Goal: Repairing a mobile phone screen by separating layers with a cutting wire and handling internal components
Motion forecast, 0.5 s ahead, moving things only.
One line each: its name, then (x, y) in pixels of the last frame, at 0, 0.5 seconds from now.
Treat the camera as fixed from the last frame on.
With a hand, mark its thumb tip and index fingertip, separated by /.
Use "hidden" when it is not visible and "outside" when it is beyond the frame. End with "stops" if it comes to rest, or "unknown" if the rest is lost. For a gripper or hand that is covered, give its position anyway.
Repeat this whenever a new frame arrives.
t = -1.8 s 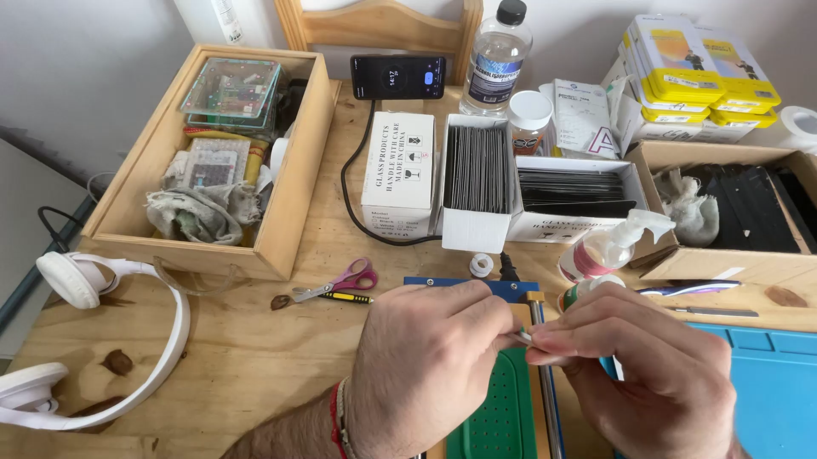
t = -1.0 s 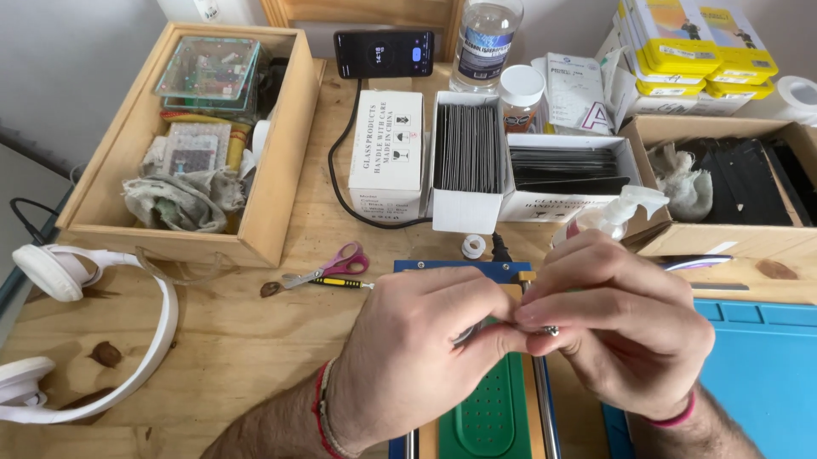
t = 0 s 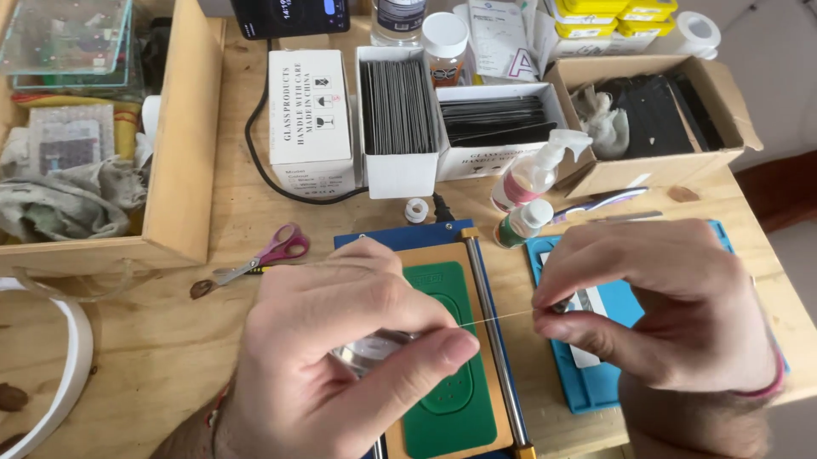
right hand: (542, 329)/(544, 310) (618, 284)/(626, 272)

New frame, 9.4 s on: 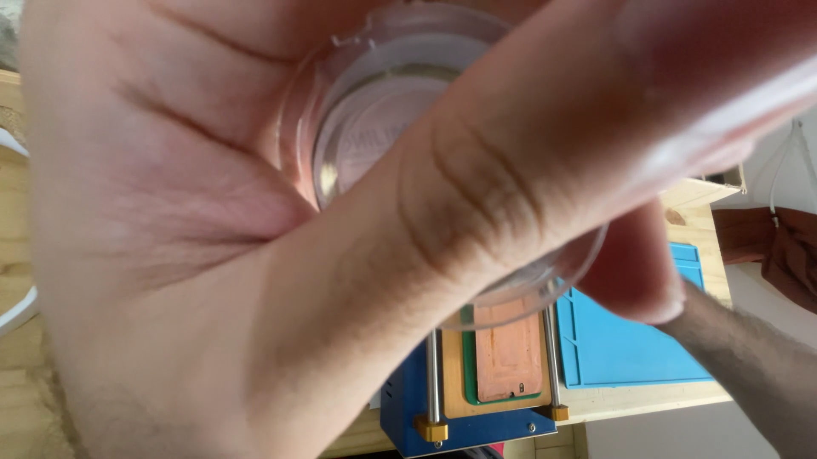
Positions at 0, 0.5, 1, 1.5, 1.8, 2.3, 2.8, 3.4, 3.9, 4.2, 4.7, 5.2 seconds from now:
small clear spool of cutting wire: hidden hidden hidden hidden (281, 311) (276, 329) (276, 329) (276, 329) (271, 325) (264, 334) (296, 342) (388, 290)
copper-backed phone screen panel: (508, 347) (508, 347) (509, 317) (497, 315) (495, 310) (499, 309) stops
right hand: (572, 185)/(572, 172) (571, 273)/(565, 256) (514, 332)/(512, 296) (506, 332)/(510, 300) (509, 330)/(508, 298) (513, 331)/(511, 301) (513, 331)/(511, 301) (569, 285)/(564, 262) (295, 247)/(311, 259) (298, 247)/(316, 257) (373, 272)/(366, 263) (598, 231)/(587, 242)

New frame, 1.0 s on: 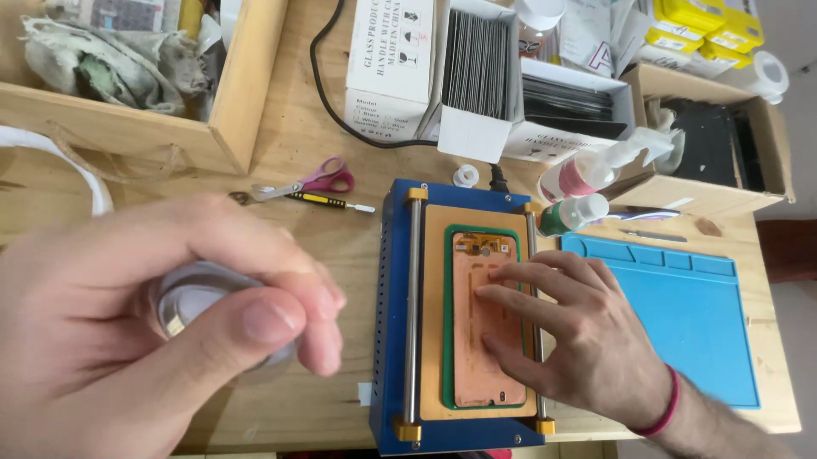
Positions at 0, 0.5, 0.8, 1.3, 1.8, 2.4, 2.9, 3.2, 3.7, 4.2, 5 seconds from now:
small clear spool of cutting wire: hidden hidden (267, 303) (261, 320) (261, 320) (261, 320) (260, 317) (249, 324) (270, 332) (352, 285) (360, 265)
right hand: (487, 334)/(484, 297) (480, 334)/(481, 301) (483, 332)/(481, 299) (487, 333)/(483, 302) (488, 333)/(484, 302) (533, 286)/(530, 262) (284, 243)/(299, 255) (289, 244)/(306, 254) (332, 266)/(330, 258) (562, 232)/(554, 243) (598, 261)/(579, 274)

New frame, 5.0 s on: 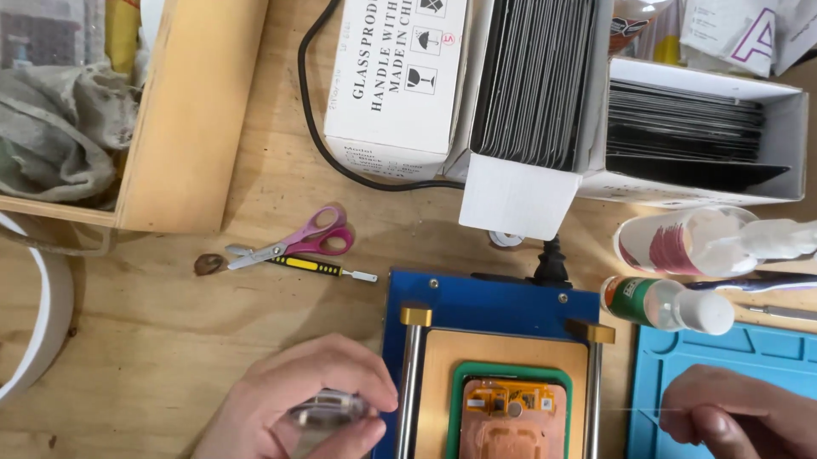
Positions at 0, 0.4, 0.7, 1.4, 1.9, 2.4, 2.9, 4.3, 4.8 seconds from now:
small clear spool of cutting wire: (329, 411) (323, 407) (326, 392) (324, 389) (327, 388) (337, 384) (333, 383) (302, 382) (311, 379)
left hand: (393, 434)/(390, 410) (405, 396)/(384, 408) (399, 380)/(382, 400) (397, 384)/(365, 403) (397, 380)/(368, 401) (401, 373)/(379, 399) (397, 374)/(368, 403) (363, 383)/(329, 411) (371, 377)/(341, 411)
right hand: (701, 414)/(664, 411) (701, 401)/(680, 408) (695, 412)/(685, 420) (698, 406)/(677, 423) (667, 393)/(662, 401) (649, 386)/(647, 390) (647, 391)/(647, 397) (613, 400)/(618, 424) (614, 403)/(616, 421)

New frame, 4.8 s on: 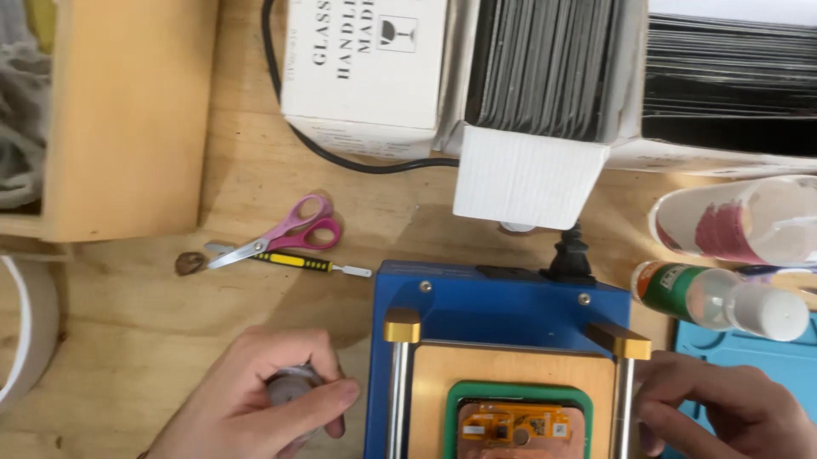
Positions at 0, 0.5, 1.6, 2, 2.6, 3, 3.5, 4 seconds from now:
small clear spool of cutting wire: (292, 389) (317, 410) (323, 410) (312, 410) (325, 441) (335, 418) (335, 418) (325, 397)
left hand: (361, 383)/(329, 420) (346, 381)/(348, 400) (361, 375)/(356, 405) (356, 382)/(360, 393) (338, 432)/(353, 397) outside outside (331, 376)/(341, 378)
right hand: (643, 411)/(645, 429) (636, 403)/(615, 385) (635, 388)/(609, 366) (642, 374)/(633, 390) (633, 364)/(631, 363) (639, 362)/(636, 358) (688, 405)/(669, 410) (689, 305)/(686, 319)

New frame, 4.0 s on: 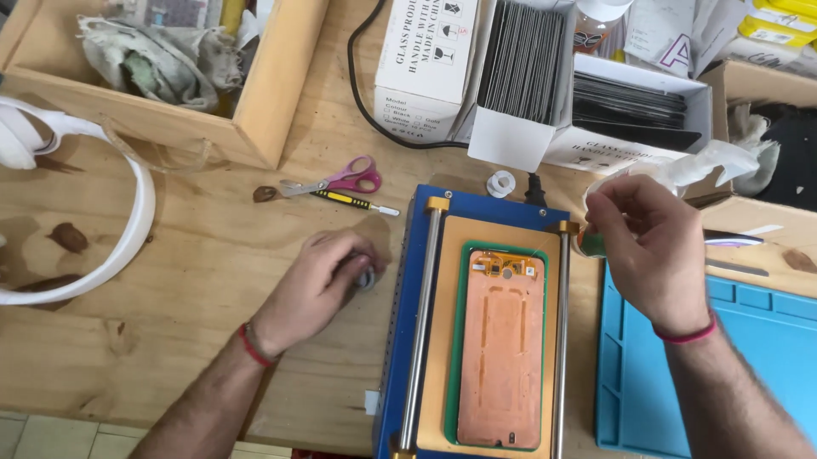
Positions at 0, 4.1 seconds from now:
left hand: (368, 258)/(372, 267) outside
right hand: (594, 200)/(593, 209) (546, 265)/(538, 248)

